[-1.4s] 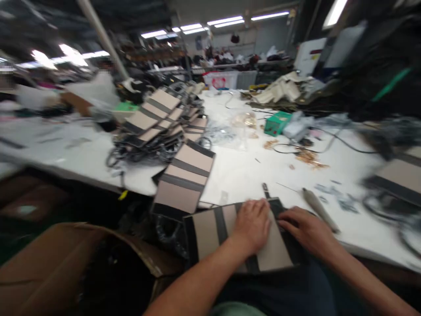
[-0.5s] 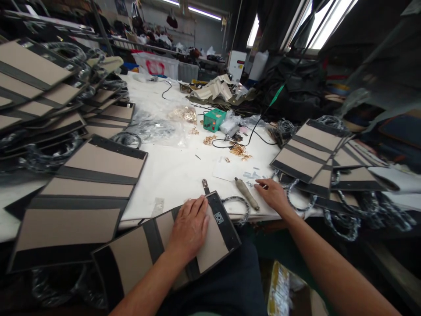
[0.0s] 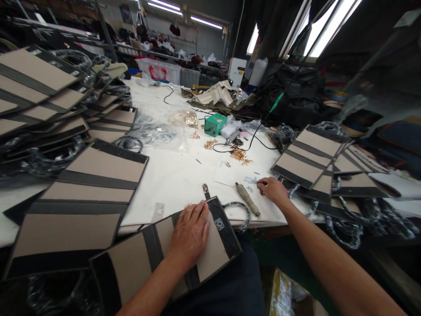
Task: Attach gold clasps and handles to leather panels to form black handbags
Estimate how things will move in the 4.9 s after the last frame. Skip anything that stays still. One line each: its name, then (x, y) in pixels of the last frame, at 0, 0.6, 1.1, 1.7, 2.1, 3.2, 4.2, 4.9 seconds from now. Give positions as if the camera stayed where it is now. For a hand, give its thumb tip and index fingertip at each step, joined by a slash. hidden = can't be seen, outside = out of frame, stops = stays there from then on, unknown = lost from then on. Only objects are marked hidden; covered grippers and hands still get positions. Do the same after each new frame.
black and beige handbag panel with handles and gold clasps: (170, 255) (171, 256) (172, 257) (170, 261) (171, 261) (173, 261) (173, 257) (179, 260)
awl tool with tape-wrapped handle: (247, 199) (247, 199) (247, 199) (247, 199) (247, 199) (243, 193) (217, 194) (225, 191)
small silver metal backing plate: hidden (257, 181) (251, 176) (209, 205) (209, 206) (212, 207) (208, 204) (213, 206)
left hand: (207, 222)/(209, 206) (207, 224)/(209, 207) (208, 224)/(209, 208) (208, 225)/(208, 207) (208, 224)/(208, 207) (209, 211)/(211, 210) (209, 208)/(207, 199) (208, 208)/(201, 211)
right hand: (260, 184)/(259, 185) (257, 184)/(257, 184) (252, 178)/(251, 179) (214, 206)/(211, 209) (214, 206)/(211, 209) (240, 192)/(241, 186) (211, 189)/(213, 199) (219, 182)/(221, 193)

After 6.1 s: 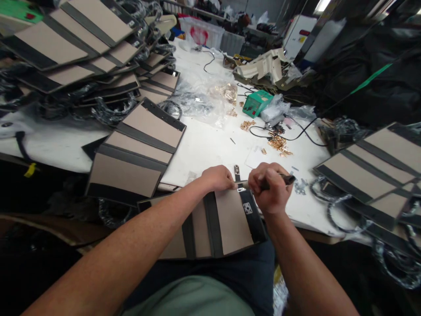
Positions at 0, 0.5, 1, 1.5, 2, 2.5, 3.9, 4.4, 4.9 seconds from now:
black and beige handbag panel with handles and gold clasps: (205, 226) (201, 227) (204, 223) (205, 221) (204, 220) (204, 218) (198, 227) (201, 224) (202, 249)
awl tool with tape-wrapped handle: (270, 182) (264, 187) (275, 202) (279, 205) (277, 205) (272, 200) hidden (286, 182) (285, 179)
small silver metal backing plate: (241, 189) (241, 190) (245, 191) (244, 192) (243, 191) (243, 190) hidden (243, 192) (248, 204)
left hand: (236, 189)/(228, 190) (235, 188)/(229, 189) (241, 198)/(244, 198) (242, 217)/(248, 209) (250, 214)/(249, 208) (248, 215)/(248, 207) (246, 215)/(246, 197) (238, 210)/(240, 188) (238, 211)/(237, 204)
right hand: (255, 173)/(253, 184) (263, 178)/(262, 189) (274, 190)/(271, 200) (281, 192)/(278, 203) (281, 192)/(277, 202) (281, 185)/(276, 196) unknown

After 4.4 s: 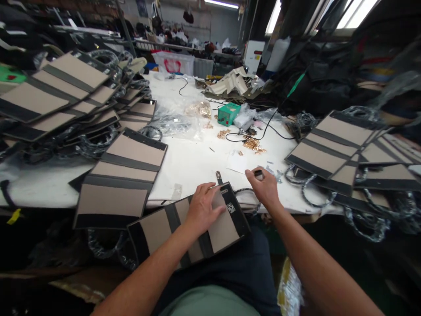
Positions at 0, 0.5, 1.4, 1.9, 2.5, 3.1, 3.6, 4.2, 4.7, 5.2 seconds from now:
black and beige handbag panel with handles and gold clasps: (191, 228) (187, 245) (195, 312) (211, 248) (212, 225) (203, 217) (204, 217) (206, 220) stops
awl tool with tape-wrapped handle: (259, 175) (260, 173) (260, 173) (260, 173) (260, 173) (260, 173) (260, 173) (256, 172) (263, 171) (225, 209)
left hand: (223, 208)/(221, 188) (215, 206)/(215, 201) unknown
right hand: (246, 174)/(249, 179) (264, 220)/(264, 209) unknown

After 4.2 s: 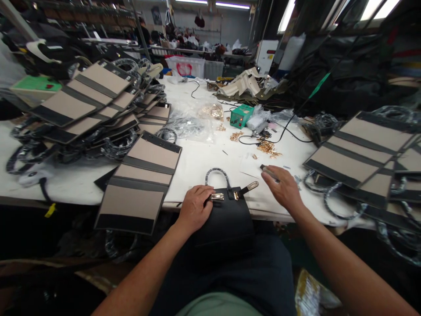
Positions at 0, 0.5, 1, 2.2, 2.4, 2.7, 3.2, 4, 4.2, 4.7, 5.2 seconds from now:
black and beige handbag panel with handles and gold clasps: (222, 224) (223, 224) (222, 225) (222, 222) (222, 216) (221, 214) (220, 214) (215, 215) stops
awl tool with tape-wrapped handle: (274, 176) (280, 176) (242, 214) (238, 190) (236, 173) (233, 172) (231, 173) (218, 177) stops
left hand: (211, 199)/(218, 194) (218, 204)/(217, 196) (216, 204)/(216, 196) (217, 204)/(213, 196) (217, 204)/(211, 200) (217, 203)/(215, 195) (213, 203)/(214, 200) stops
right hand: (262, 176)/(263, 169) (272, 172)/(274, 165) (233, 211)/(230, 202) (233, 192)/(229, 182) (233, 181)/(228, 165) (230, 173)/(228, 167) (225, 149)/(227, 158) (208, 157)/(210, 162) stops

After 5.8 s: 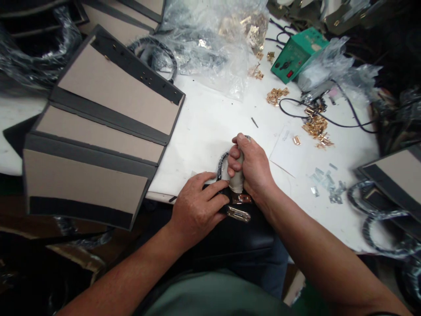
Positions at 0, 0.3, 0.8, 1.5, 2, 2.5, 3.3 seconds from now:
black and beige handbag panel with handles and gold clasps: (232, 230) (236, 235) (239, 238) (238, 237) (235, 232) (235, 234) (235, 235)
awl tool with tape-wrapped handle: (238, 167) (334, 191) (309, 217) (324, 207) (249, 174) (240, 170) (240, 173)
left hand: (226, 204)/(228, 202) (226, 205)/(230, 202) (225, 208)/(234, 207) (233, 213)/(231, 204) (229, 209)/(229, 201) stops
right hand: (241, 131)/(237, 141) (297, 151)/(292, 151) (281, 194)/(275, 186) (334, 143)/(309, 157) (247, 135)/(247, 145) (231, 137)/(238, 148) (228, 139)/(235, 150)

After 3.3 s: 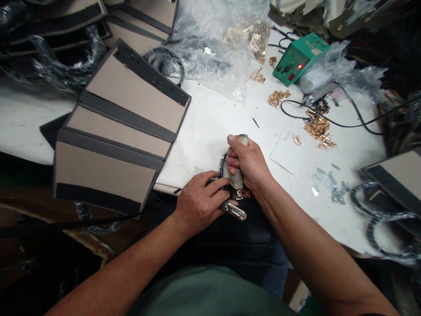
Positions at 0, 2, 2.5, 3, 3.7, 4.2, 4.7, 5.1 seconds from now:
black and beige handbag panel with handles and gold clasps: (234, 226) outside outside hidden (255, 293) (256, 281) (259, 292) hidden
awl tool with tape-wrapped handle: (237, 165) (377, 235) stops

